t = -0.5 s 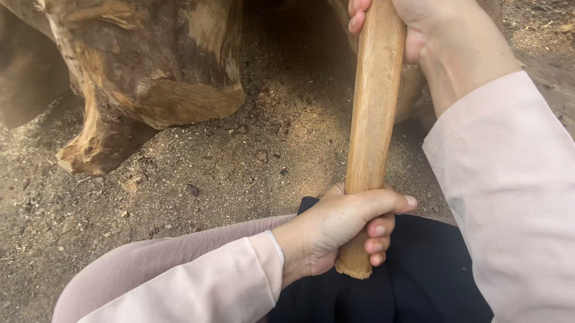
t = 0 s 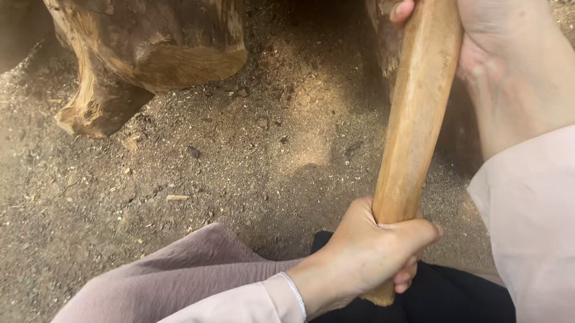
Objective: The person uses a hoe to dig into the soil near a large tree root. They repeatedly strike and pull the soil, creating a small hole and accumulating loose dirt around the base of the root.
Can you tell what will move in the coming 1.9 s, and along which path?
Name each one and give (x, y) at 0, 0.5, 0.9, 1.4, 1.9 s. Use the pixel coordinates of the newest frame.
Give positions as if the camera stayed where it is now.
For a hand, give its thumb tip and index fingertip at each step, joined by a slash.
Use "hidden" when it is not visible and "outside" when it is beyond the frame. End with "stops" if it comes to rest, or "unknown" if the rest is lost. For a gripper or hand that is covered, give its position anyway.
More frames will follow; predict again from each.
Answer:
wooden-handled hoe: (420, 94) (367, 159) (517, 278) outside outside
left hand: (437, 225)/(416, 234) (394, 268)/(382, 274) outside unknown

